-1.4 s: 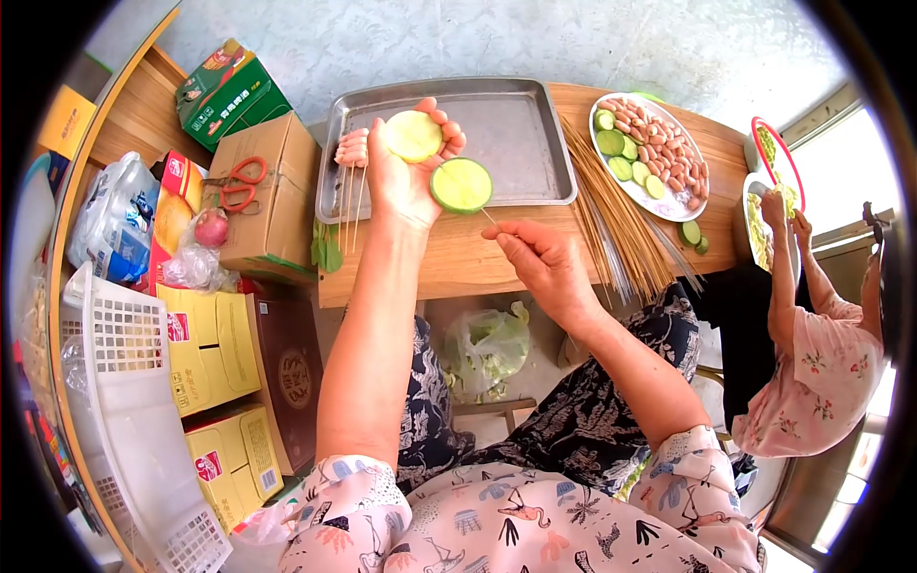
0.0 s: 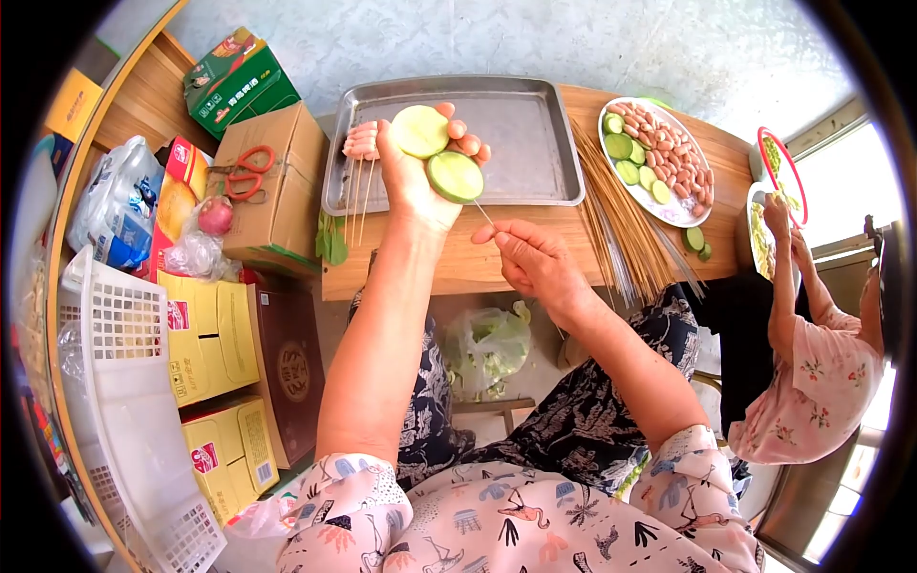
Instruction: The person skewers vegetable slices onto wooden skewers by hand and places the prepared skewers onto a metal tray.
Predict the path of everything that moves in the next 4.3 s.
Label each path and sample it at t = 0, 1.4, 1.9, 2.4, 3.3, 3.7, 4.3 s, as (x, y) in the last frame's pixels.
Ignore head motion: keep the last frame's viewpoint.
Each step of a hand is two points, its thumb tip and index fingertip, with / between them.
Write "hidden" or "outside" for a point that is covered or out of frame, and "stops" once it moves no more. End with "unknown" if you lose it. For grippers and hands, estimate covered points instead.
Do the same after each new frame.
pale zucchini slice: (420, 130) (424, 116) (428, 113) (423, 118) (432, 131) (444, 122) (440, 116)
green-rimmed zucchini slice: (456, 176) (457, 160) (479, 175) (473, 185) (466, 177) (476, 168) (478, 157)
thin skewer: (483, 213) (489, 207) (500, 209) (497, 216) (500, 212) (514, 199) (509, 192)
left hand: (388, 121)/(451, 111) (398, 116)/(468, 121) (444, 125)/(489, 136) (387, 114)/(455, 107) (404, 124)/(462, 114) (420, 113)/(473, 108) (471, 140)/(471, 117)
right hand: (499, 236)/(478, 241) (497, 223)/(482, 228) (501, 216)/(492, 221) (498, 224)/(490, 235) (497, 216)/(488, 222) (505, 208)/(494, 212) (510, 206)/(499, 212)

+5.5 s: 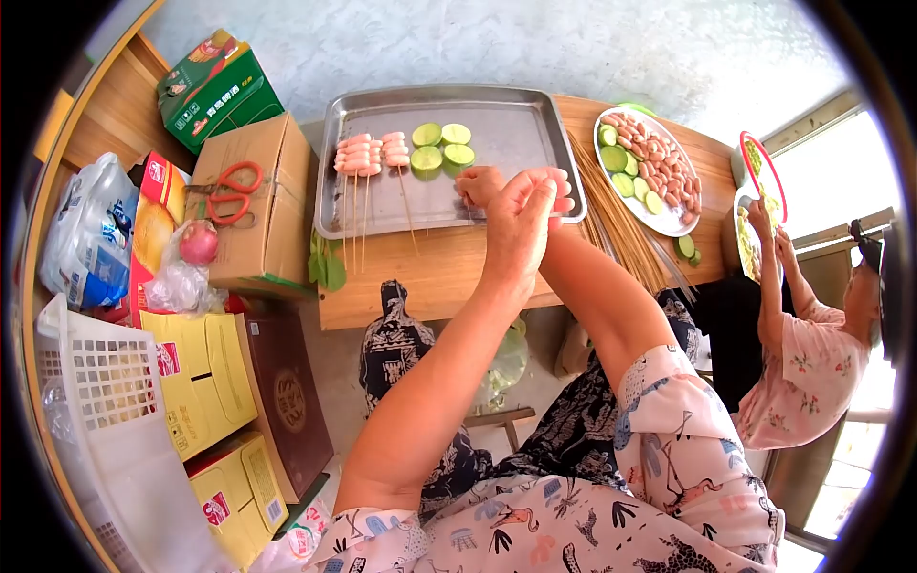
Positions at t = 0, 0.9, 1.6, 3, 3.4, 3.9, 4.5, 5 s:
thin skewer: (466, 198) (516, 219) stops
large green zucchini slice: (622, 185) (622, 185) (622, 185) (622, 185) (624, 183) (626, 183) (544, 186) (480, 134)
thin skewer: hidden hidden hidden (668, 259) (658, 240) (639, 208) (596, 147) (615, 266)
left hand: (549, 178)/(564, 180) (548, 175)/(563, 177) (567, 174)/(576, 174) (575, 178)/(584, 180) (568, 170)/(577, 173) (570, 172)/(580, 175) (510, 152)/(547, 154) (455, 117)/(490, 102)
right hand: (461, 183)/(464, 188) (637, 260)/(637, 259) (616, 262)/(620, 264) (657, 253)/(654, 258) (626, 190)/(632, 186) (629, 185)/(641, 185) (574, 173)/(572, 170) (609, 232)/(579, 231)

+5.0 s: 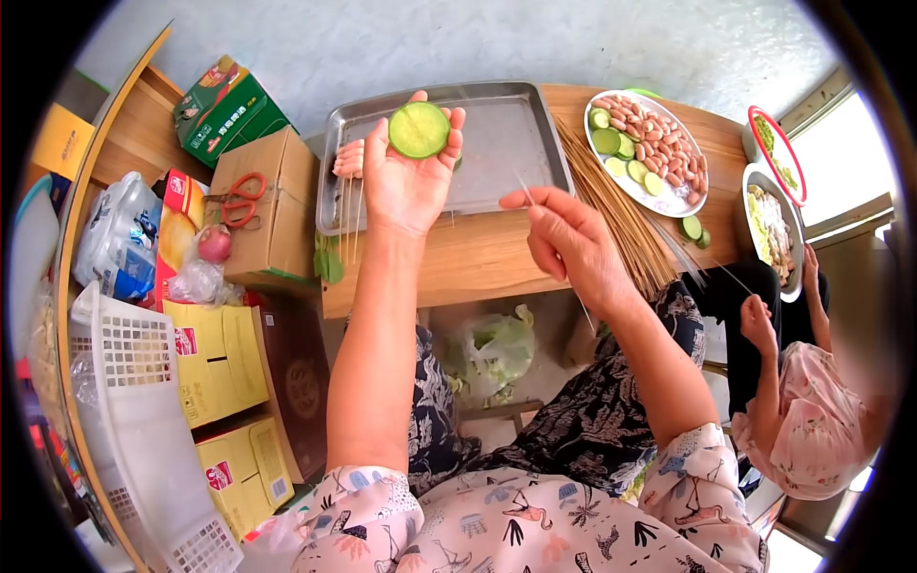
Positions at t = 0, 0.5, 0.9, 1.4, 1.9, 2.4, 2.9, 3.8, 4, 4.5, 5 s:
large green zucchini slice: (418, 129) (389, 140) (390, 140) (388, 140) (390, 139) (394, 140) (409, 145) (429, 151) (416, 149) (456, 155) (480, 152)
thin skewer: (552, 241) (507, 249) (497, 247) (494, 247) (493, 246) (490, 245) (483, 234) (470, 216) (467, 219) (478, 198) (493, 195)
left hand: (389, 118)/(423, 99) (359, 137)/(394, 113) (355, 137)/(394, 113) (358, 138)/(395, 115) (357, 135)/(395, 112) (364, 133)/(401, 112) (384, 136)/(420, 115) (409, 139)/(445, 121) (389, 137)/(422, 116) (430, 144)/(469, 128) (477, 151)/(492, 145)
right hand: (537, 204)/(512, 208) (510, 260)/(488, 265) (503, 259)/(483, 266) stops

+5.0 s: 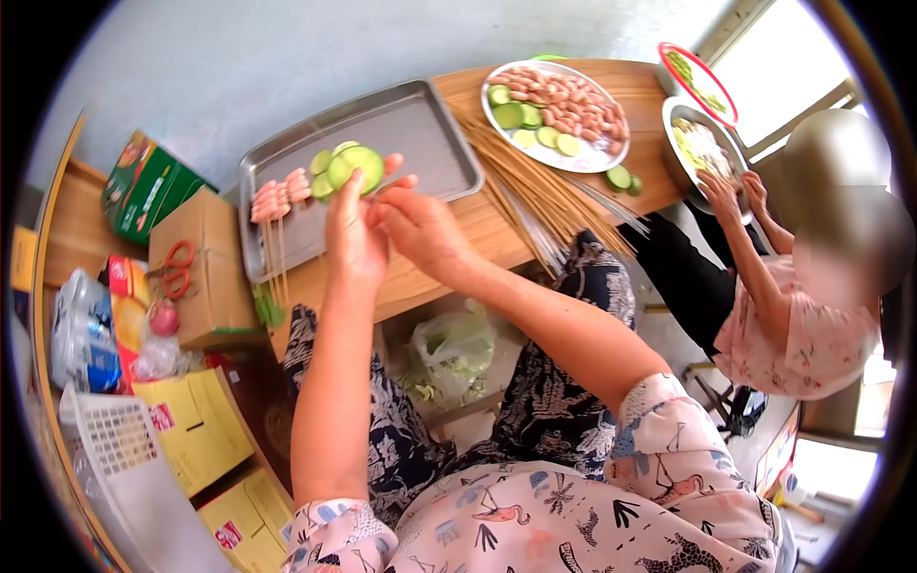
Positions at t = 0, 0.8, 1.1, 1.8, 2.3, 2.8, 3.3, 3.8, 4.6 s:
large green zucchini slice: (355, 169) (315, 171) (333, 165) (345, 154) (348, 159) (347, 158) (348, 158) (362, 152) (370, 150)
thin skewer: (381, 206) (349, 207) (364, 205) (370, 194) (371, 199) (370, 198) (372, 200) (403, 224) (411, 199)
pale zucchini slice: (567, 145) (567, 145) (567, 145) (567, 145) (567, 145) (568, 143) (575, 149) (464, 135) (392, 184)
left hand: (353, 169)/(371, 157) (324, 179)/(335, 172) (341, 173)/(348, 165) (350, 166)/(361, 159) (349, 169)/(362, 162) (349, 168)/(363, 161) (352, 167)/(364, 159) (355, 156)/(375, 149) (357, 157)/(387, 148)
right hand: (383, 212)/(378, 220) (415, 190)/(418, 203) (506, 158)/(505, 161) (518, 118)/(515, 103) (525, 145)/(533, 136) (558, 145)/(572, 132) (569, 153)/(575, 125) (475, 121)/(459, 123) (407, 208)/(405, 215)

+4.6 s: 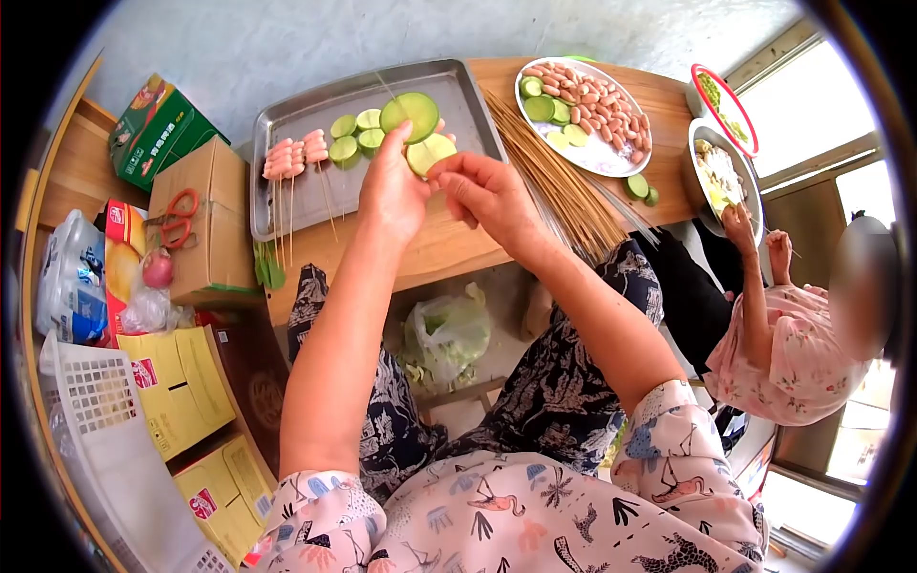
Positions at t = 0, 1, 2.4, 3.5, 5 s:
large green zucchini slice: (410, 116) (389, 199) (390, 198) (391, 197) (365, 199)
thin skewer: (447, 172) (425, 223) (428, 223) (430, 224) (400, 226)
pale zucchini slice: (430, 153) (286, 142) stops
left hand: (397, 121)/(426, 118) (260, 143)/(279, 110) (264, 136)/(291, 107) stops
right hand: (443, 180)/(439, 187) (454, 245)/(439, 245) (453, 242)/(439, 242) (454, 248)/(442, 244) (425, 248)/(412, 249)

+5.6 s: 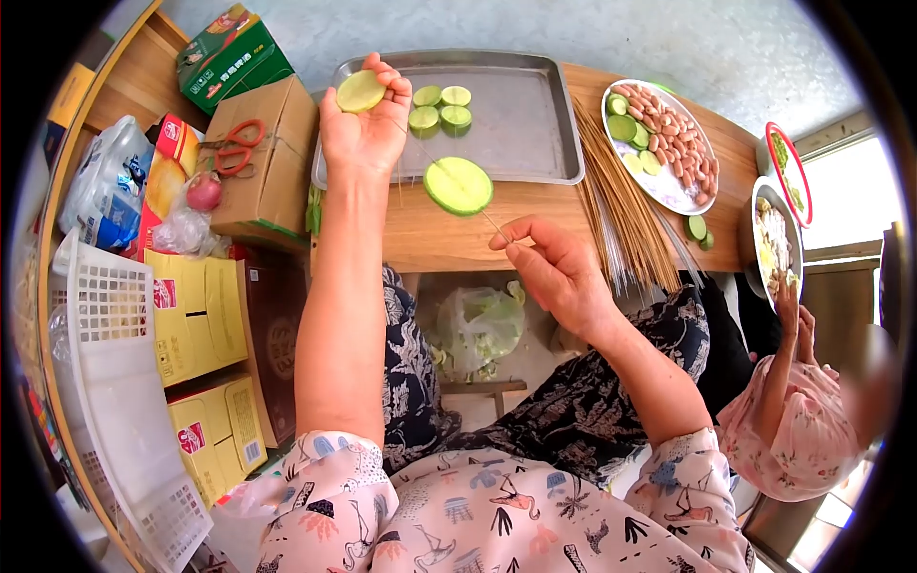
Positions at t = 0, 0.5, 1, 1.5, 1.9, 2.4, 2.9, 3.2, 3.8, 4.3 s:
large green zucchini slice: (458, 185) (461, 179) (459, 181) (462, 179) (463, 179) (465, 165) (449, 173) (448, 175) (458, 174) (448, 168)
pale zucchini slice: (361, 90) (370, 90) (370, 91) (376, 89) (376, 87) (405, 92) (375, 91) (376, 93) (372, 87) (380, 91)
left hand: (336, 86)/(374, 59) (344, 83)/(385, 57) (344, 84)/(386, 57) (349, 80)/(394, 55) (353, 77)/(398, 54) (377, 77)/(429, 59) (351, 85)/(404, 60) (348, 89)/(401, 61) (344, 82)/(398, 58) (353, 86)/(405, 60)
right hand: (517, 252)/(502, 252) (516, 248)/(502, 247) (514, 249)/(502, 246) (515, 248)/(505, 243) (515, 249)/(504, 242) (515, 237)/(504, 233) (502, 241)/(492, 239) (500, 246)/(489, 245) (511, 243)/(499, 243) (499, 234)/(488, 237)

